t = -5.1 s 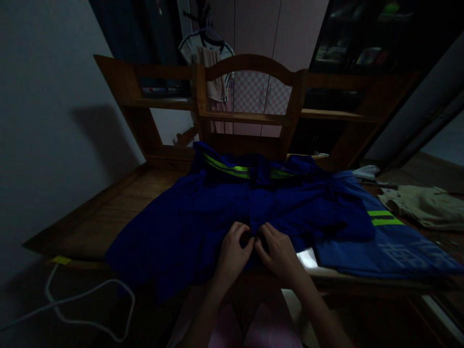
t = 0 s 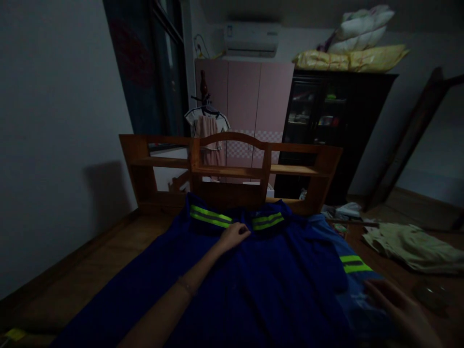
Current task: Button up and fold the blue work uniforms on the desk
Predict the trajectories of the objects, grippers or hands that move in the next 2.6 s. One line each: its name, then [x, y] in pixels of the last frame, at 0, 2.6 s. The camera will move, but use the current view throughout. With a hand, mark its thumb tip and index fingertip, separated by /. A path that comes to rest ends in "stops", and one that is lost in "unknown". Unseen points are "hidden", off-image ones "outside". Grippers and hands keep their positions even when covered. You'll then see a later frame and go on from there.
dark blue work jacket with reflective stripes: [238, 280] [224, 264]
left hand: [249, 232]/[247, 232] [236, 235]/[239, 231]

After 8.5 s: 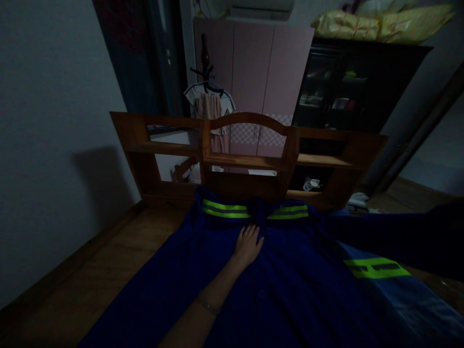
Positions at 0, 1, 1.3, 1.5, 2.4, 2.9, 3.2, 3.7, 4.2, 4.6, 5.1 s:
left hand: [264, 238]/[261, 228] [263, 239]/[259, 228] [264, 240]/[260, 229] [256, 229]/[256, 224] [234, 207]/[230, 211] [195, 189]/[189, 203] [208, 218]/[203, 229] [205, 225]/[199, 235] [206, 258]/[200, 241] [191, 309]/[207, 283] unknown

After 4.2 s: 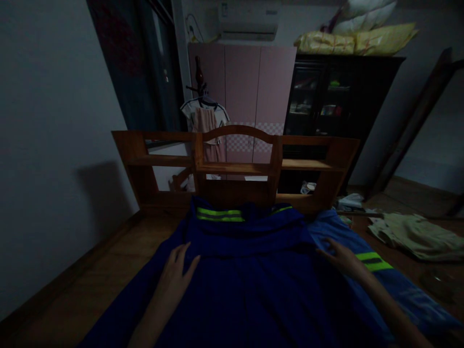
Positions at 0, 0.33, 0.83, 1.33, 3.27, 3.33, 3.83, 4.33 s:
dark blue work jacket with reflective stripes: [245, 276] [242, 278] [245, 285] [246, 292] [243, 292] [243, 290] [247, 289] [247, 290]
left hand: [196, 258]/[191, 243] [183, 307]/[198, 282] unknown

